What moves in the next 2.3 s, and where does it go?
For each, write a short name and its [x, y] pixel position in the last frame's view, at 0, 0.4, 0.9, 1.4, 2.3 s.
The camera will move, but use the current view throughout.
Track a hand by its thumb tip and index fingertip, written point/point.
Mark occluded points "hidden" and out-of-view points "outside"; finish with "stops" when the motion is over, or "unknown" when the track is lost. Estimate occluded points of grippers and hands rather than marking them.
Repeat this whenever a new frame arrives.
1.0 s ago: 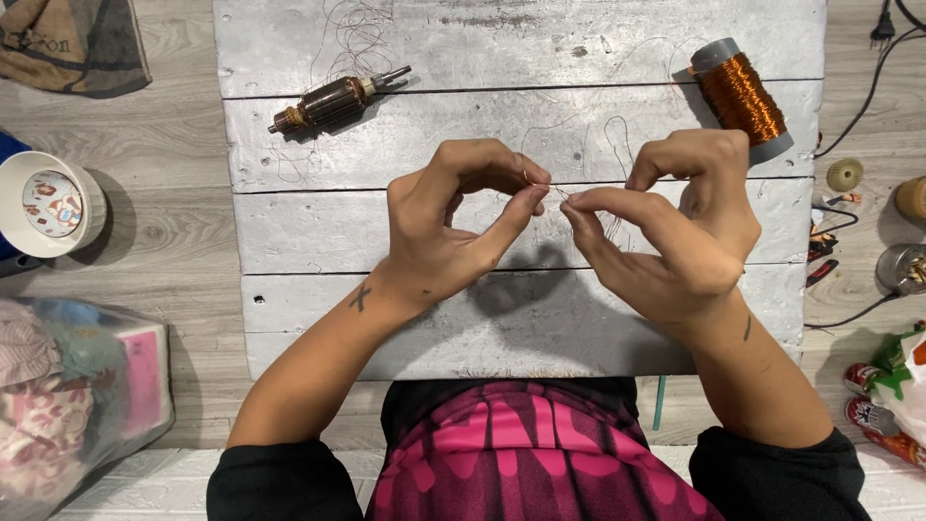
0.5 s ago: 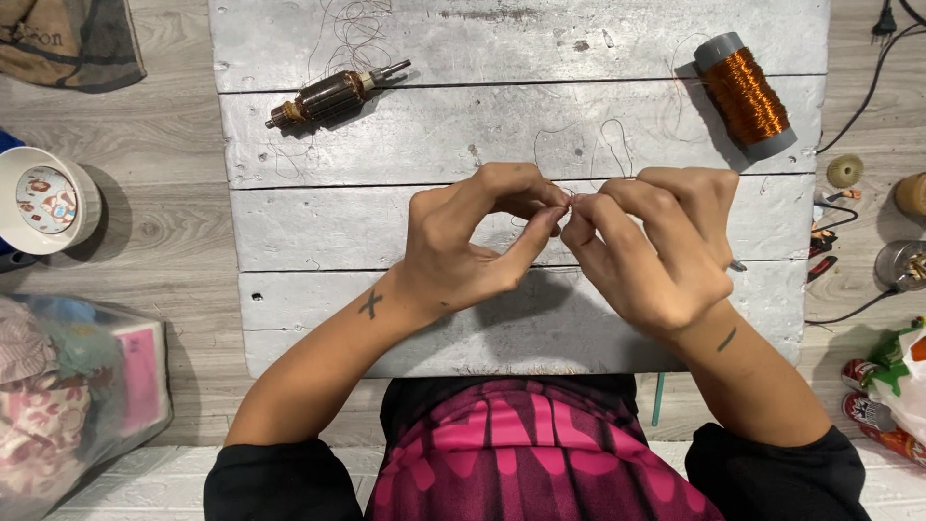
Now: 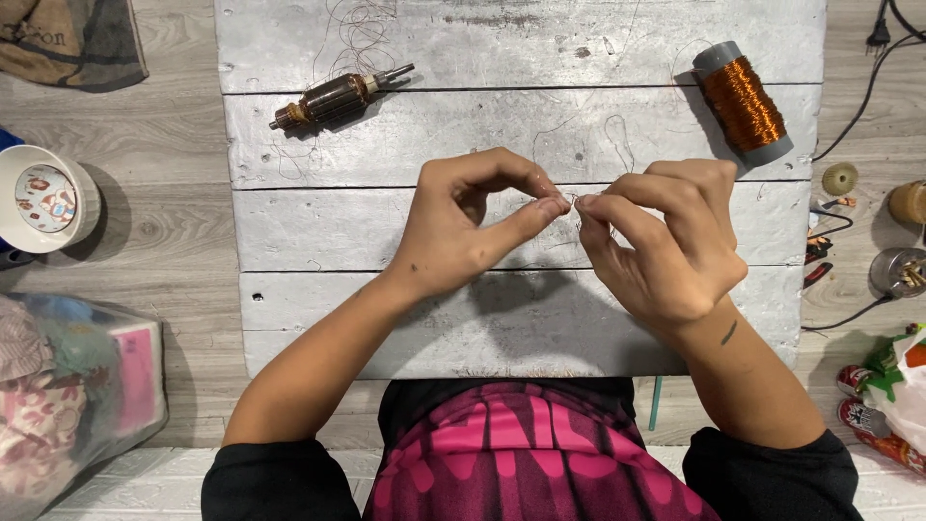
thin copper wire strand: [572, 200] [568, 224] [564, 223] [560, 213] [567, 206]
left hand: [564, 209]/[557, 199] [546, 241]/[577, 236] [562, 256]/[558, 246] [559, 222]/[546, 223] [562, 214]/[560, 199]
right hand: [587, 190]/[591, 199] [597, 207]/[587, 219] [585, 202]/[582, 215] [582, 198]/[565, 217] [576, 206]/[578, 210]

